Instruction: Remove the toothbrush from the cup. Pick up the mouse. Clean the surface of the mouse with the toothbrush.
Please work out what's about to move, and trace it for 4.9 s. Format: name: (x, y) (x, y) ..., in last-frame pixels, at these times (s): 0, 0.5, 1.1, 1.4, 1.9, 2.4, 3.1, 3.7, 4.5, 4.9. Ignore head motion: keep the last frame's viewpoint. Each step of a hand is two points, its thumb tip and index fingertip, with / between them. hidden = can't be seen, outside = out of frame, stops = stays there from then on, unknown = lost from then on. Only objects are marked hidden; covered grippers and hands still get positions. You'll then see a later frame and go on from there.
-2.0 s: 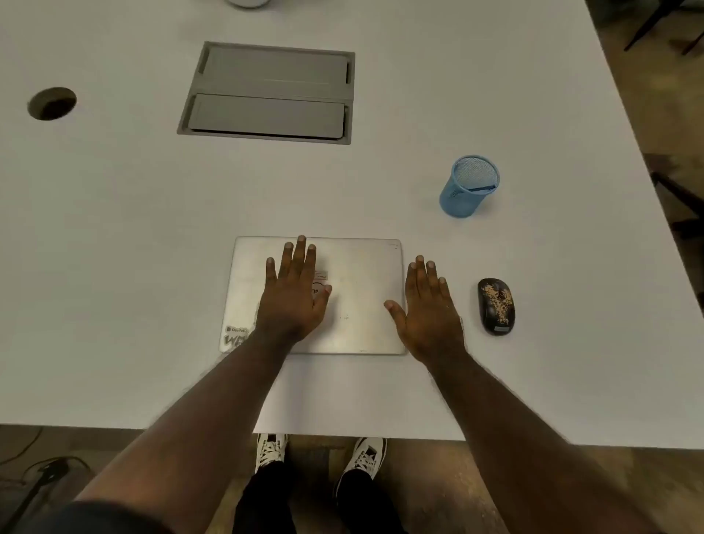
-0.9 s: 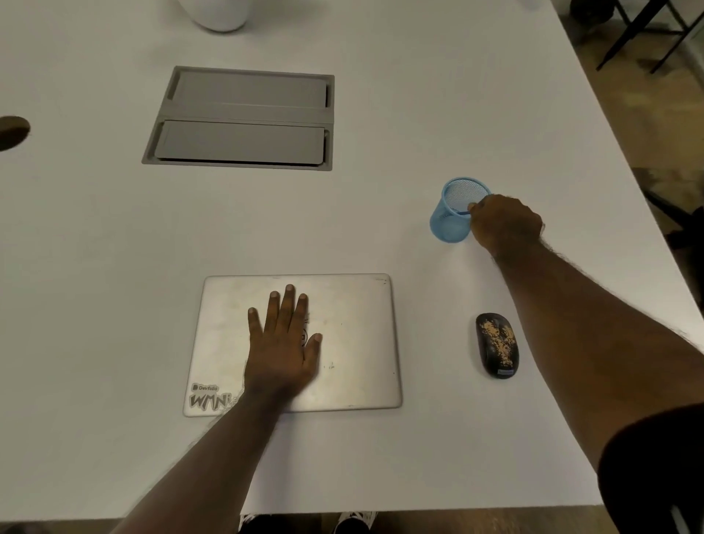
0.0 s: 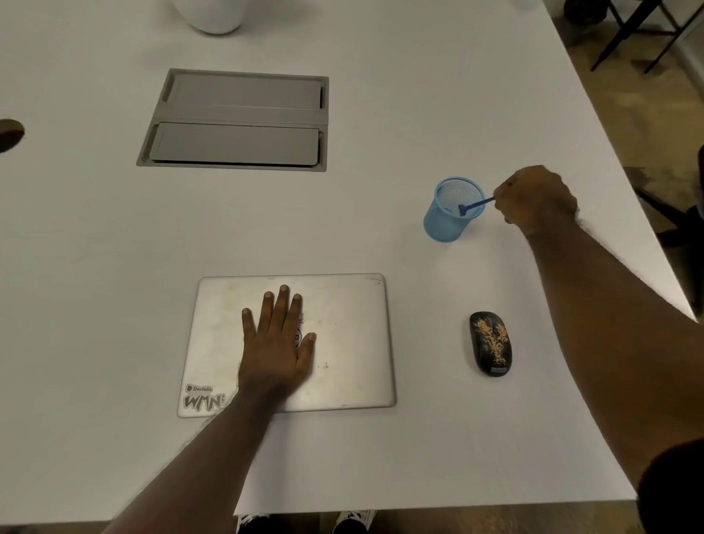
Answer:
small blue toothbrush: (480, 204) (550, 294) (528, 323) (529, 326) (567, 360) outside outside hidden hidden hidden
black computer mouse: (491, 344) (491, 344) (489, 342) (492, 346) (510, 372) (545, 470) outside outside outside outside
left hand: (307, 338)/(295, 298) (382, 332)/(384, 294) (475, 348)/(481, 351) (477, 337)/(481, 346) (493, 362)/(511, 365) (539, 457)/(579, 481) outside outside outside outside
right hand: (514, 193)/(518, 194) (558, 323)/(547, 319) (532, 350)/(521, 343) (535, 354)/(522, 344) (568, 390)/(553, 378) outside outside unknown

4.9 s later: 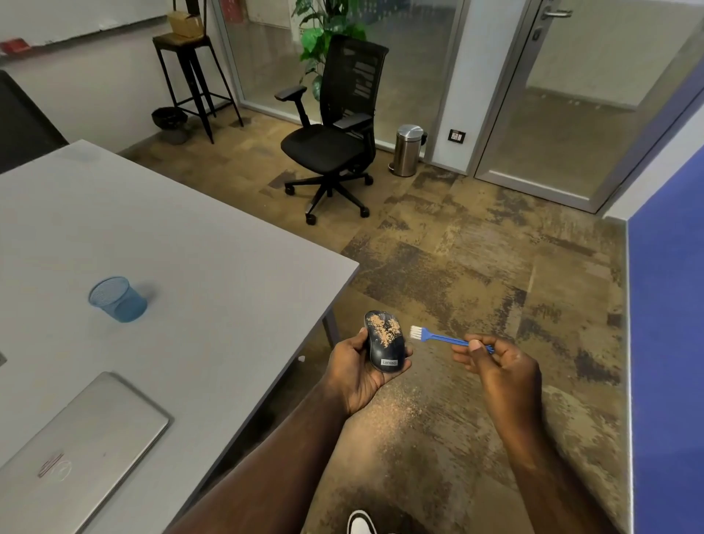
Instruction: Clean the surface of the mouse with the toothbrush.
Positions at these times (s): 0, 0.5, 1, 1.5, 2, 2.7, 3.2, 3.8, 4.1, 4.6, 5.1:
small blue toothbrush: (449, 340) (443, 332) (439, 345) (434, 346) (444, 332) (443, 331) (451, 329) (425, 357) (431, 350) (441, 338) (432, 318)
black computer mouse: (385, 340) (387, 344) (391, 347) (391, 348) (394, 351) (395, 356) (393, 356) (394, 357) (394, 358) (392, 358) (397, 363)
left hand: (369, 332)/(399, 337) (369, 336)/(399, 342) (372, 338)/(406, 344) (373, 340)/(403, 344) (376, 342)/(405, 346) (379, 347)/(411, 353) (376, 347)/(406, 353) (377, 347)/(407, 353) (377, 348)/(407, 354) (374, 347)/(406, 353) (379, 349)/(409, 358)
right hand: (473, 342)/(465, 338) (464, 334)/(456, 331) (465, 344)/(456, 342) (459, 341)/(451, 337) (465, 332)/(457, 331) (462, 330)/(455, 330) (474, 329)/(464, 326) (447, 348)/(440, 349) (454, 341)/(446, 339) (464, 331)/(455, 329) (453, 312)/(444, 313)

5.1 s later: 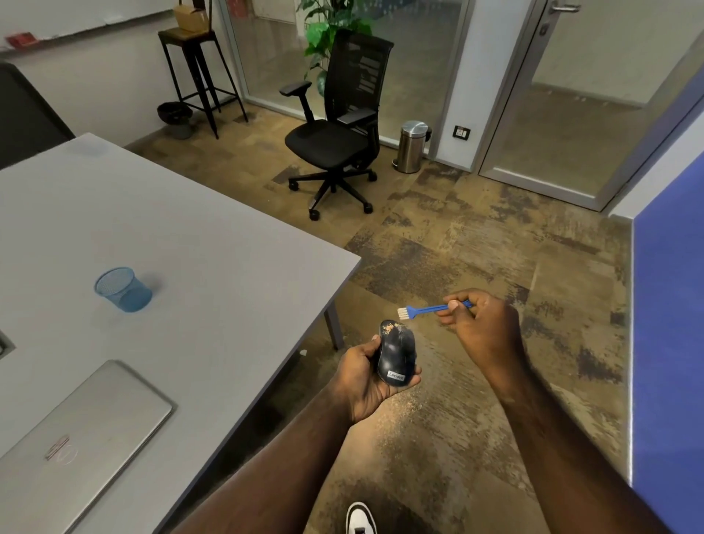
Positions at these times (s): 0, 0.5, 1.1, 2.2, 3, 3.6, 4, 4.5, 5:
small blue toothbrush: (431, 309) (421, 321) (414, 328) (430, 326) (431, 325) (424, 343) (436, 329) (421, 362) (419, 348)
black computer mouse: (396, 353) (399, 357) (396, 360) (395, 363) (394, 363) (387, 357) (386, 354) stops
left hand: (378, 340)/(409, 349) (383, 345)/(414, 354) (380, 345)/(408, 353) (379, 349)/(407, 358) (377, 351)/(406, 358) (370, 347)/(401, 352) (368, 344)/(402, 352) (365, 343)/(395, 345) (363, 342)/(395, 346)
right hand: (452, 304)/(443, 304) (439, 315)/(429, 317) (431, 315)/(422, 319) (447, 310)/(438, 314) (450, 314)/(439, 319) (448, 331)/(436, 333) (460, 324)/(449, 321) (443, 343)/(432, 347) (444, 340)/(433, 336)

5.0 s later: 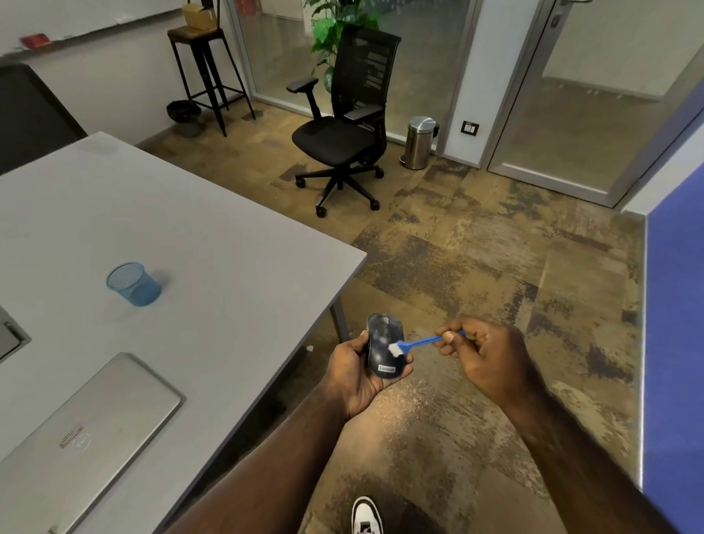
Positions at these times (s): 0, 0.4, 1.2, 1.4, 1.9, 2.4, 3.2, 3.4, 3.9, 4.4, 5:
small blue toothbrush: (424, 341) (417, 337) (421, 316) (422, 313) (423, 324) (424, 326) (422, 336) (426, 323) (409, 361) (411, 331) (410, 321)
black computer mouse: (386, 346) (388, 347) (399, 354) (398, 355) (392, 357) (392, 357) (382, 353) stops
left hand: (368, 335)/(400, 340) (370, 336)/(404, 342) (383, 342)/(409, 349) (382, 344)/(407, 344) (376, 344)/(403, 350) (376, 344)/(407, 351) (367, 343)/(404, 346) (368, 343)/(406, 344) (364, 340)/(393, 343) (369, 334)/(391, 334) (371, 340)/(390, 330)
right hand: (448, 334)/(437, 330) (440, 330)/(430, 322) (444, 309)/(434, 308) (444, 305)/(433, 305) (443, 313)/(434, 315) (444, 314)/(434, 316) (445, 321)/(433, 324) (450, 315)/(439, 316) (433, 344)/(420, 347) (438, 327)/(426, 322) (436, 316)/(424, 311)

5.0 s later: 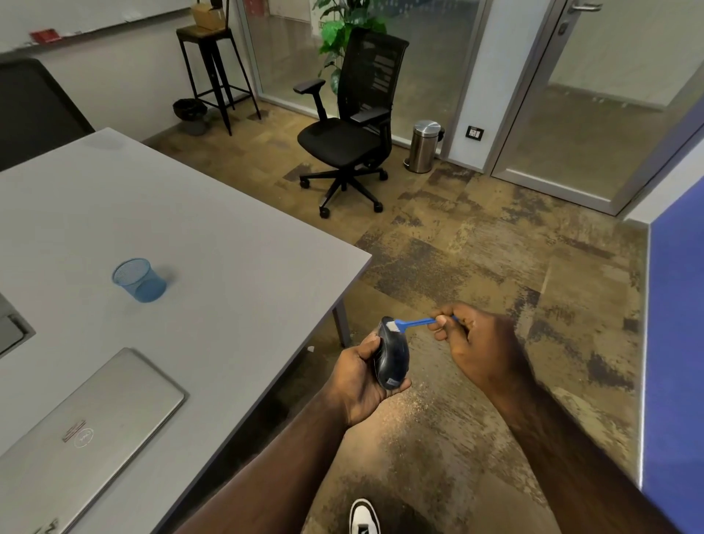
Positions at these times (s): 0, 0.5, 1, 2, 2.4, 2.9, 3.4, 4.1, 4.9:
small blue toothbrush: (418, 323) (415, 334) (423, 353) (416, 340) (422, 335) (414, 351) (417, 352) (412, 334) (406, 329)
black computer mouse: (391, 353) (390, 357) (388, 360) (385, 360) (379, 359) (376, 358) (370, 356) (371, 354) (381, 361)
left hand: (379, 341)/(397, 332) (380, 343)/(400, 337) (378, 347)/(399, 340) (375, 342)/(411, 348) (367, 344)/(403, 347) (363, 342)/(398, 343) (358, 341)/(393, 342) (359, 338)/(395, 342) (368, 345)/(400, 353)
right hand: (445, 318)/(433, 313) (438, 326)/(427, 324) (447, 335)/(435, 338) (440, 330)/(429, 330) (448, 325)/(436, 324) (437, 338)/(426, 339) (442, 337)/(430, 335) (441, 324)/(428, 320) (427, 322)/(417, 324)

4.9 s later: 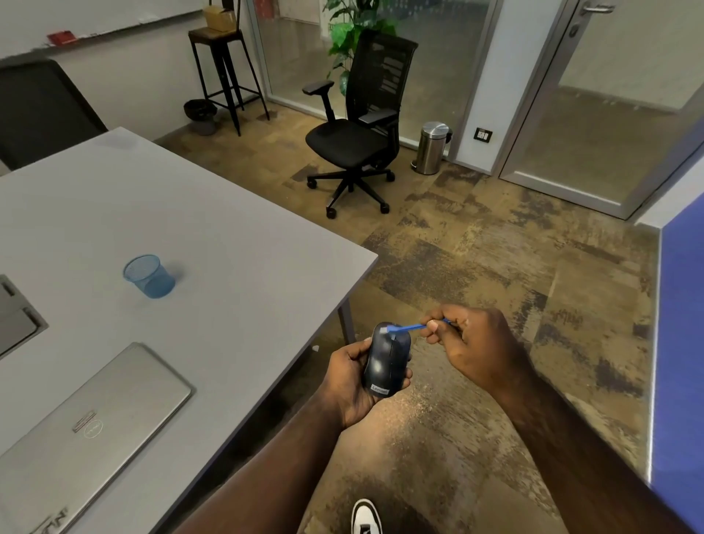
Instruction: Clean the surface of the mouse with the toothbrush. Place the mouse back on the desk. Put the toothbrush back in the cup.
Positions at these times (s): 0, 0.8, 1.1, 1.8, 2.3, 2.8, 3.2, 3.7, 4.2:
small blue toothbrush: (411, 327) (433, 319) (413, 294) (249, 279) (227, 283) (225, 288) (228, 280) (155, 258) (138, 269)
black computer mouse: (386, 359) (371, 353) (344, 350) (238, 317) (225, 312) stops
left hand: (373, 343)/(406, 352) (358, 338)/(388, 341) (341, 339)/(353, 336) (227, 315)/(231, 315) (213, 312)/(219, 313) (216, 312)/(219, 317) (205, 315)/(205, 317) (125, 366)/(119, 361) (112, 381)/(109, 384)
right hand: (433, 321)/(422, 322) (455, 316)/(447, 315) (434, 299)/(429, 294) (258, 295)/(251, 301) (236, 295)/(231, 299) (233, 296)/(233, 301) (237, 288)/(236, 291) (167, 248)/(170, 250) (142, 259)/(146, 257)

